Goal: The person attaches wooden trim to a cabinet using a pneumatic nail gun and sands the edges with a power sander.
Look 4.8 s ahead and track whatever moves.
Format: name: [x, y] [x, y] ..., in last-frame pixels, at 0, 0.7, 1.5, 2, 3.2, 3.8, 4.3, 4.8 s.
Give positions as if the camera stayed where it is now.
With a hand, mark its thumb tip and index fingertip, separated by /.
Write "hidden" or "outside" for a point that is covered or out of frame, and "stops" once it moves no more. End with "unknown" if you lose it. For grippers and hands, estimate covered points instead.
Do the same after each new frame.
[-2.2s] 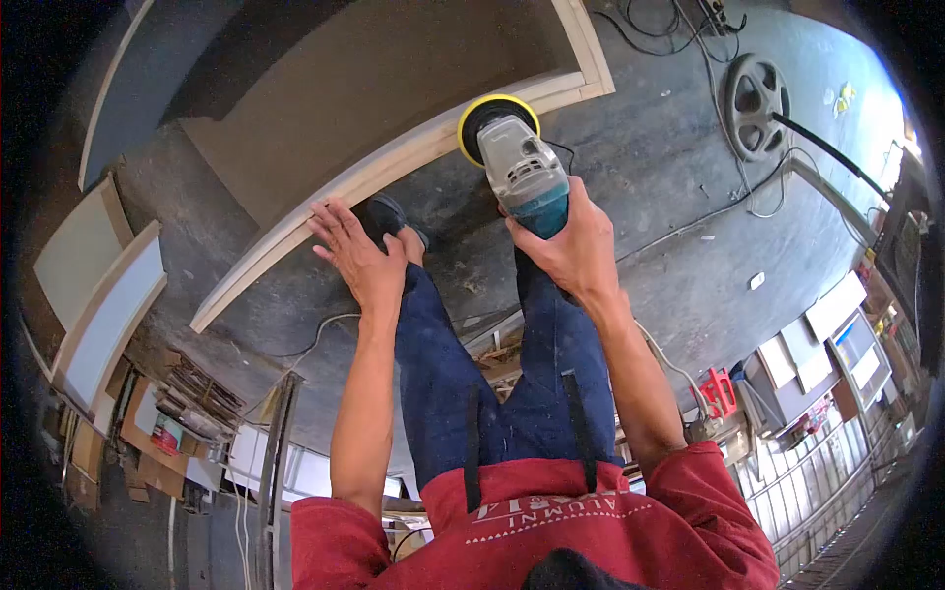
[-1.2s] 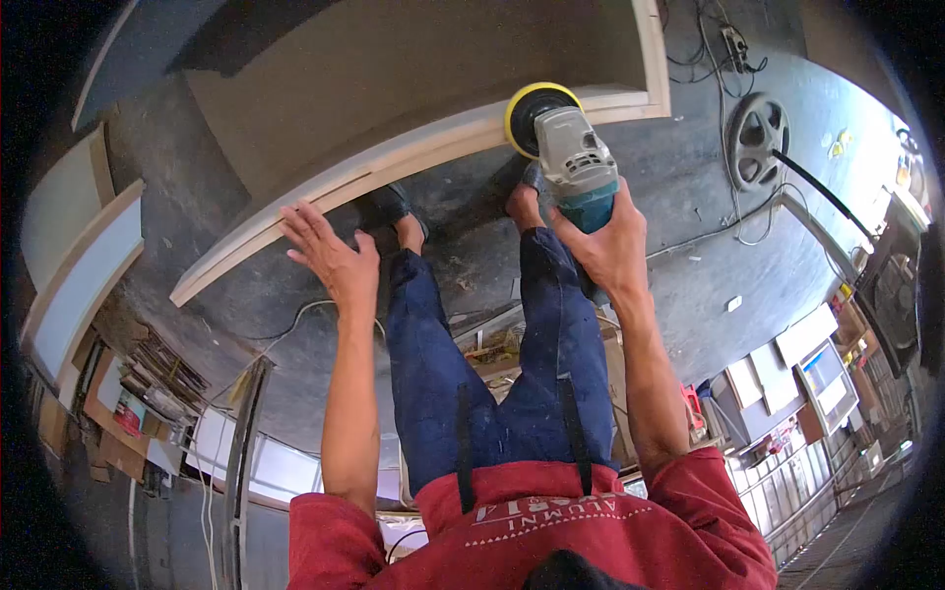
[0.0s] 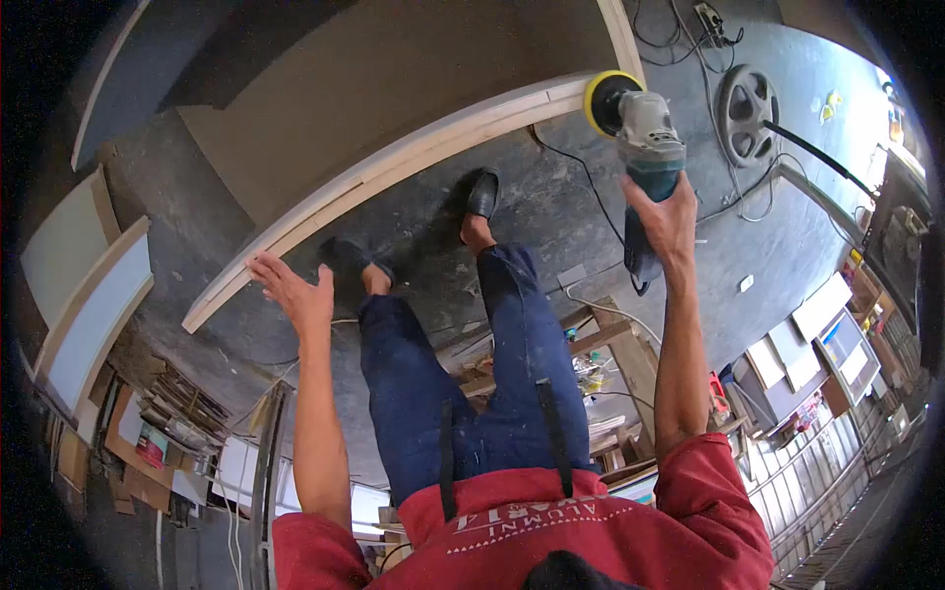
teal power sander with yellow disc: [650, 150] [292, 285] [199, 342] [215, 351] [620, 406] [640, 385] [683, 357] [794, 351]
left hand: [319, 265]/[258, 249] [238, 321]/[198, 313] [298, 375]/[282, 369] [207, 316]/[201, 301] [515, 179]/[525, 121] [637, 117]/[674, 84] [637, 108]/[679, 77] [443, 262]/[431, 229]
right hand: [628, 179]/[649, 166] [296, 318]/[311, 292] [213, 364]/[207, 342] [225, 365]/[230, 343] [591, 413]/[610, 402] [620, 391]/[630, 387] [662, 360]/[672, 355] [767, 367]/[785, 350]

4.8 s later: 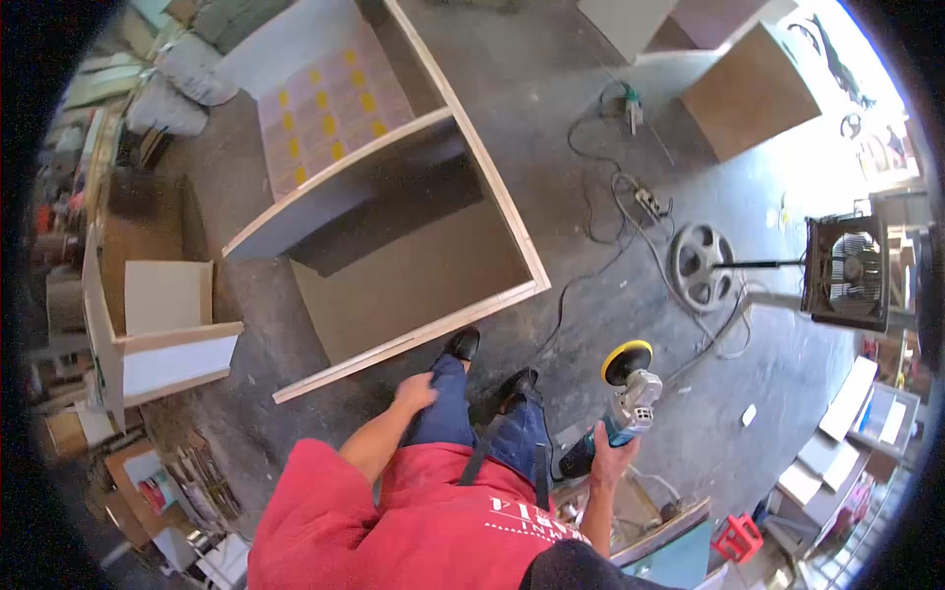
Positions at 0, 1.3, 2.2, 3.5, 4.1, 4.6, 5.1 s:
teal power sander with yellow disc: [628, 412] hidden [186, 234] [241, 236] [214, 262] [215, 264] [241, 244]
left hand: [434, 390]/[432, 376] [288, 465]/[284, 452] [223, 349]/[222, 338] [245, 343]/[243, 345] stops

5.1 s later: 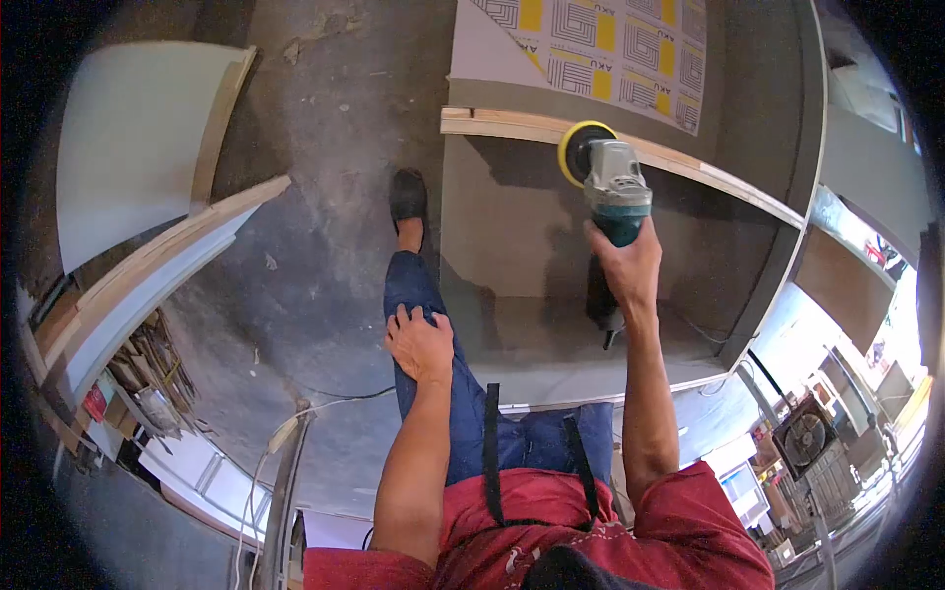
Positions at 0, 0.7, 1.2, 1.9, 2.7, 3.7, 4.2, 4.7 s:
teal power sander with yellow disc: [616, 192] [595, 180] [751, 236] [702, 265] [524, 168] [728, 224] [769, 237] [786, 239]
left hand: [433, 315]/[416, 311] [433, 313]/[416, 310] [451, 306]/[428, 284] unknown
right hand: [594, 225]/[616, 209] [573, 216]/[603, 205] [734, 243]/[738, 243] [678, 277]/[688, 270] [506, 212]/[540, 188] [713, 241]/[720, 238] [757, 249]/[761, 247] [776, 251]/[777, 248]

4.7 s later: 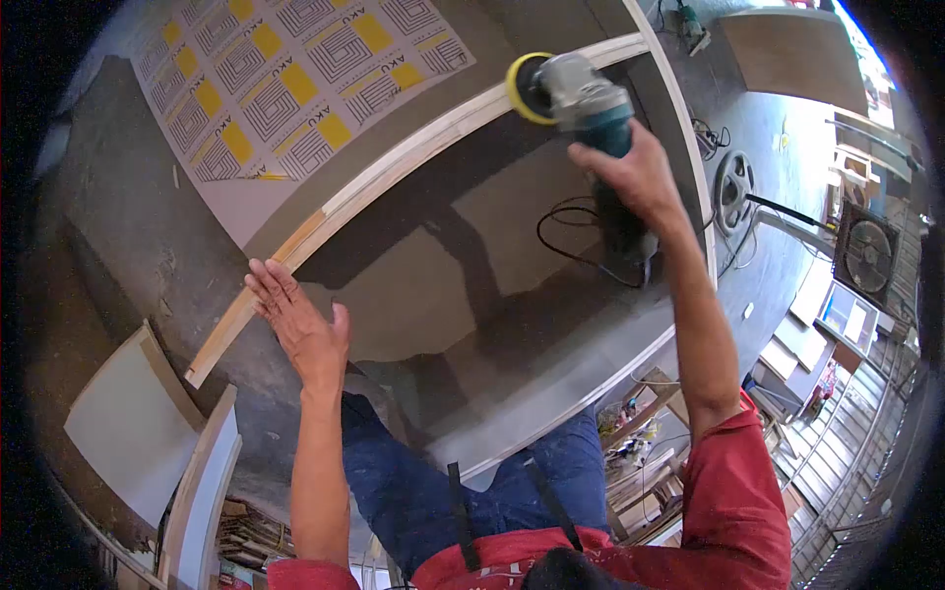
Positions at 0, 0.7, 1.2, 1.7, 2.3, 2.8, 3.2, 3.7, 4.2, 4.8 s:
teal power sander with yellow disc: [591, 108] [589, 125] [664, 93] [471, 177] [257, 347] [208, 410] [285, 330] [575, 276] [613, 397] [594, 525]
left hand: [330, 303]/[269, 259] [334, 302]/[272, 256] [337, 301]/[272, 256] [320, 316]/[255, 279] [232, 407]/[189, 402] unknown
right hand: [577, 150]/[597, 130] [586, 170]/[604, 143] [655, 116]/[664, 108] [467, 233]/[489, 187] [275, 385]/[274, 347] [229, 437]/[223, 411] [296, 373]/[302, 328] [545, 306]/[564, 285] [587, 424]/[598, 407] [560, 546]/[574, 521]

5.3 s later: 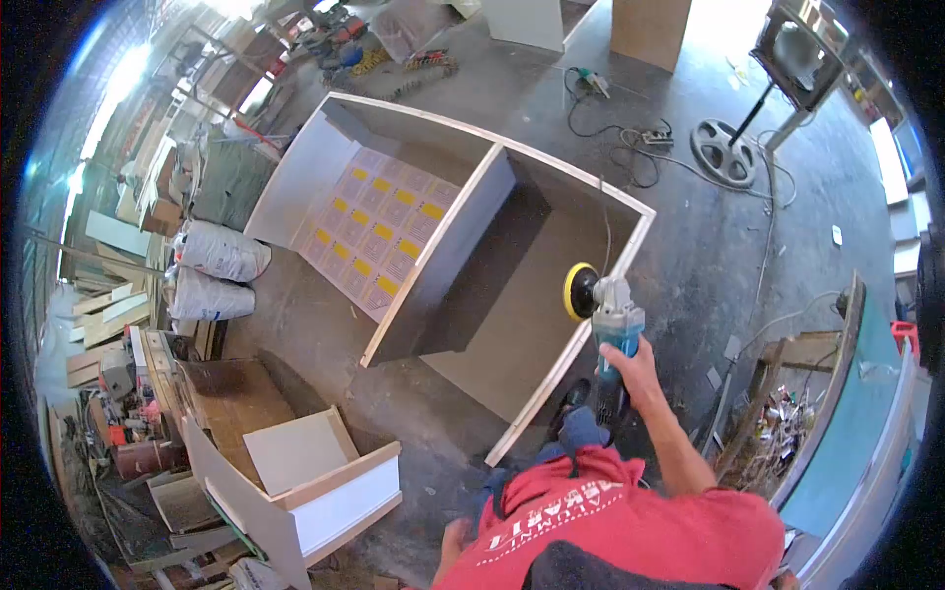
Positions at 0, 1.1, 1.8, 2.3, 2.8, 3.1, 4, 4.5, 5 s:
teal power sander with yellow disc: [617, 322] [818, 156] outside outside outside [374, 5] [421, 115] [438, 131] [467, 149]
left hand: [468, 522]/[469, 517] [657, 410]/[653, 415] [639, 203]/[628, 209] [576, 140]/[569, 153] [575, 99]/[581, 113] [513, 100]/[516, 115] [489, 135]/[501, 147] [453, 107]/[451, 113] [422, 93]/[422, 97]
right hand: [604, 347]/[610, 334] [822, 153]/[806, 158] outside outside outside [372, 2]/[375, 15] [420, 113]/[430, 120] [440, 132]/[446, 136] [465, 136]/[462, 150]

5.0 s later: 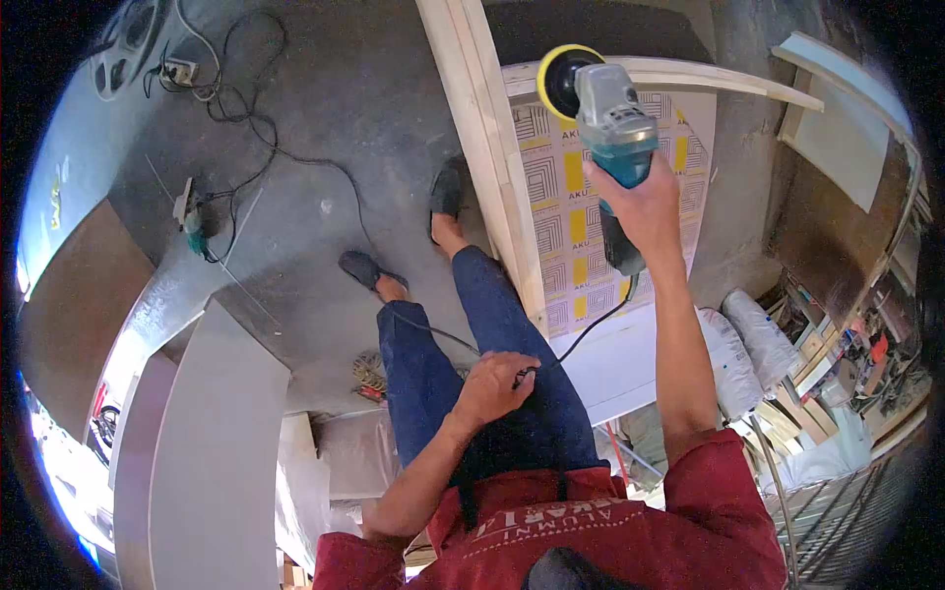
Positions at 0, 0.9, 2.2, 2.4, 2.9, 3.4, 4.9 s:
teal power sander with yellow disc: [617, 133] [606, 132] [694, 198] [667, 186] [599, 140] [626, 120] [609, 218]
left hand: [531, 374]/[535, 363] [514, 362]/[518, 344] [521, 151]/[512, 66] [506, 172]/[511, 88] [362, 301]/[339, 272] [448, 237]/[420, 185] [406, 237]/[386, 178]
right hand: [592, 168]/[619, 147] [580, 168]/[605, 146] [668, 213]/[678, 203] [634, 205]/[652, 191] [568, 176]/[599, 157] [603, 152]/[631, 133] [579, 258]/[604, 231]

